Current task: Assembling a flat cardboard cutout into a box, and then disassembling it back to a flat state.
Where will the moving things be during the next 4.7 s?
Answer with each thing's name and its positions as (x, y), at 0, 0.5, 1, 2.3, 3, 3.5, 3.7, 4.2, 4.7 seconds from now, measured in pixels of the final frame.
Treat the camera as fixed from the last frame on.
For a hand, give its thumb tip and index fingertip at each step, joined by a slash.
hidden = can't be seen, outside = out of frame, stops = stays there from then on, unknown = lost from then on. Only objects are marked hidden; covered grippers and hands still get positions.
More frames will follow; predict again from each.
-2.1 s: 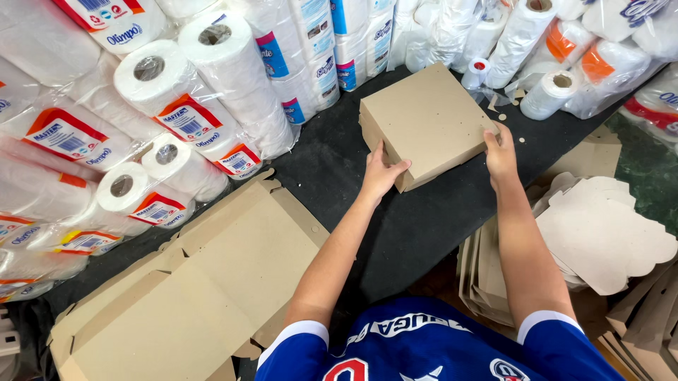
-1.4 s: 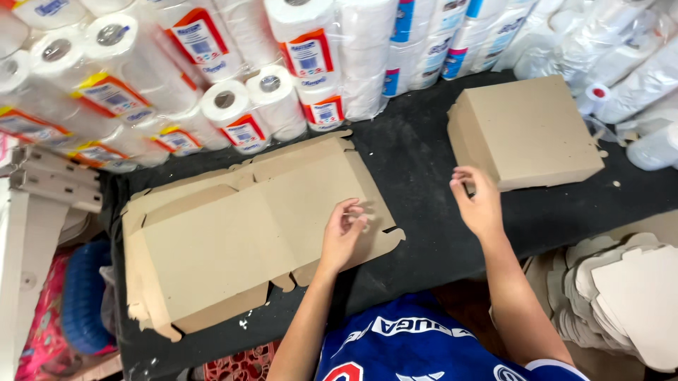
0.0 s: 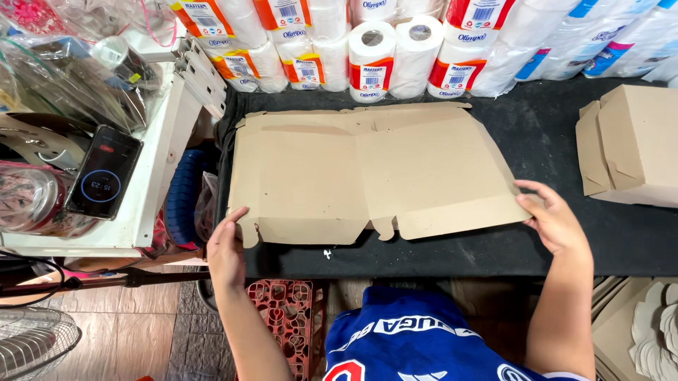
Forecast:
foldable brown cardboard box cutout: (366, 178) (409, 144) (418, 173) (394, 177) (404, 178) (404, 170) stops
left hand: (230, 222)/(244, 210) (192, 164)/(190, 147) (239, 119)/(234, 123) (297, 141)/(292, 129) (420, 164)/(424, 153) (523, 217)/(538, 203) (527, 201)/(554, 197) (520, 196)/(527, 199) (516, 198)/(520, 195)
right hand: (518, 195)/(513, 183) (675, 125)/(672, 109) (648, 74)/(664, 68) (523, 132)/(531, 119) (533, 166)/(530, 155) (548, 223)/(553, 213) (537, 227)/(538, 223) (535, 227)/(535, 223) (528, 209)/(523, 202)

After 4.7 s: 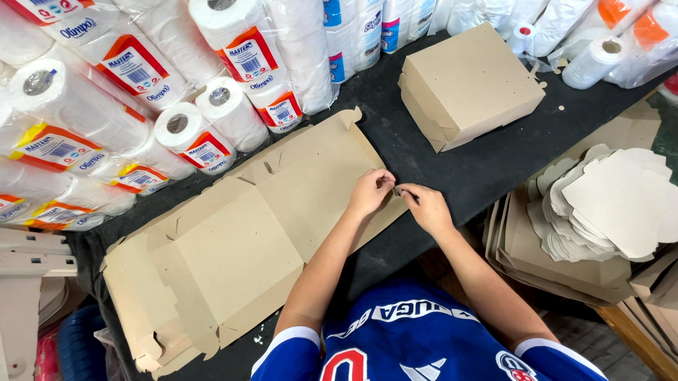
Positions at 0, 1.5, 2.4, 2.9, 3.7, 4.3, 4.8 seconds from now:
left hand: (393, 184)/(395, 180) (388, 182)/(391, 170) (383, 182)/(391, 166) (391, 180)/(389, 167) (393, 181)/(391, 174) (392, 178)/(390, 177) (380, 165)/(379, 162)
right hand: (404, 191)/(398, 186) (395, 177)/(395, 172) (400, 182)/(400, 172) (400, 181)/(396, 174) (395, 180)/(395, 176) (397, 180)/(398, 180) (398, 168)/(400, 170)

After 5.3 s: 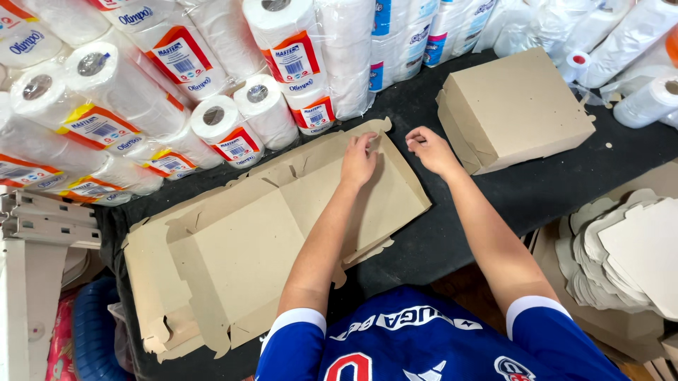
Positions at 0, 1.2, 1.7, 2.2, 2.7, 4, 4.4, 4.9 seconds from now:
foldable brown cardboard box cutout: (299, 222) (289, 230) (288, 230) (290, 230) (290, 230) (293, 236) (295, 233) (302, 229)
left hand: (375, 151)/(375, 135) (372, 157)/(370, 151) (372, 156)/(377, 144) (373, 153)/(380, 149) (366, 160)/(378, 137) (277, 188)/(279, 183) (286, 180)/(290, 182) (289, 175)/(296, 180)
right hand: (410, 143)/(406, 138) (380, 155)/(376, 153) (383, 172)/(381, 155) (386, 165)/(385, 156) (378, 159)/(383, 138) (314, 167)/(310, 165) stops

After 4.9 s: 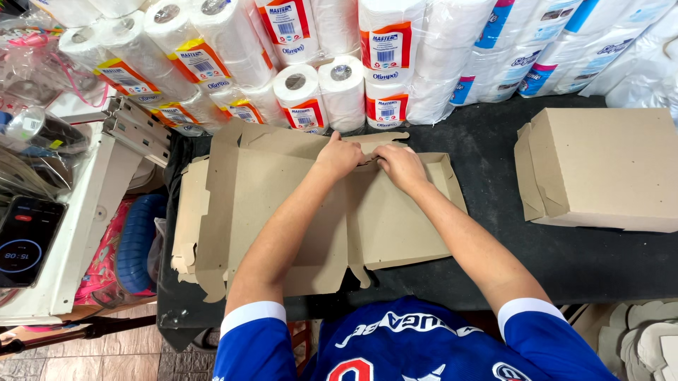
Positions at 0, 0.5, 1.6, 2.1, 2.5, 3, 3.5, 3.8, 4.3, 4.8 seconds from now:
left hand: (351, 159)/(355, 166) (355, 167)/(359, 166) (358, 163)/(366, 149) (357, 162)/(370, 146) (361, 158)/(372, 146) (365, 150)/(371, 144) (362, 158)/(368, 151) (364, 150)/(371, 146) (352, 134)/(357, 137) (305, 171)/(308, 154)

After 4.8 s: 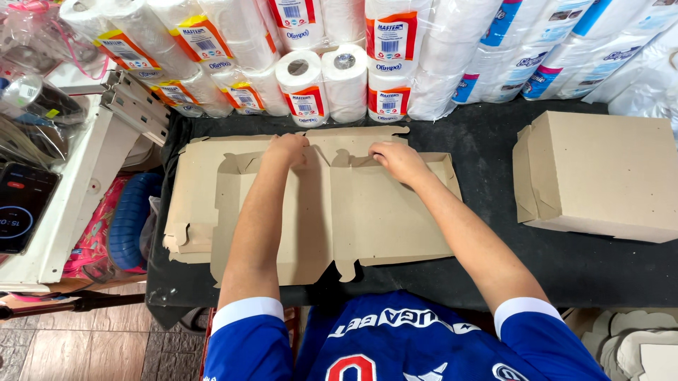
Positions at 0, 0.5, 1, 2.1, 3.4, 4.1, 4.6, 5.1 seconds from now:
foldable brown cardboard box cutout: (333, 214) (338, 212) (339, 207) (332, 205) (333, 204) (344, 201) (361, 199) (353, 200)
left hand: (305, 164)/(309, 146) (317, 152)/(336, 152) (353, 129)/(360, 134) (367, 127)/(370, 131) (362, 123)/(367, 131) (382, 129)/(384, 132) (427, 125)/(423, 132) (380, 160)/(383, 143)

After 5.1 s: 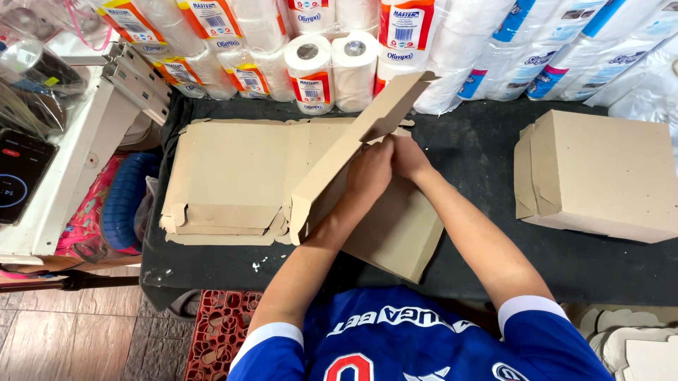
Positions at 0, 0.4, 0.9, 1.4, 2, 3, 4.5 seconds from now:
foldable brown cardboard box cutout: (355, 196) (332, 204) (328, 203) (321, 194) (319, 194) (321, 197) (317, 190)
left hand: (385, 156)/(389, 140) (369, 168)/(369, 160) (370, 165)/(370, 170) (372, 171)/(371, 168) (375, 184)/(374, 181) (370, 194)/(368, 189) (374, 191)/(372, 186)
right hand: (383, 150)/(385, 147) (374, 162)/(376, 161) (396, 185)/(397, 178) (390, 182)/(393, 181) (361, 144)/(377, 147) (373, 157)/(384, 169) (373, 151)/(379, 157)

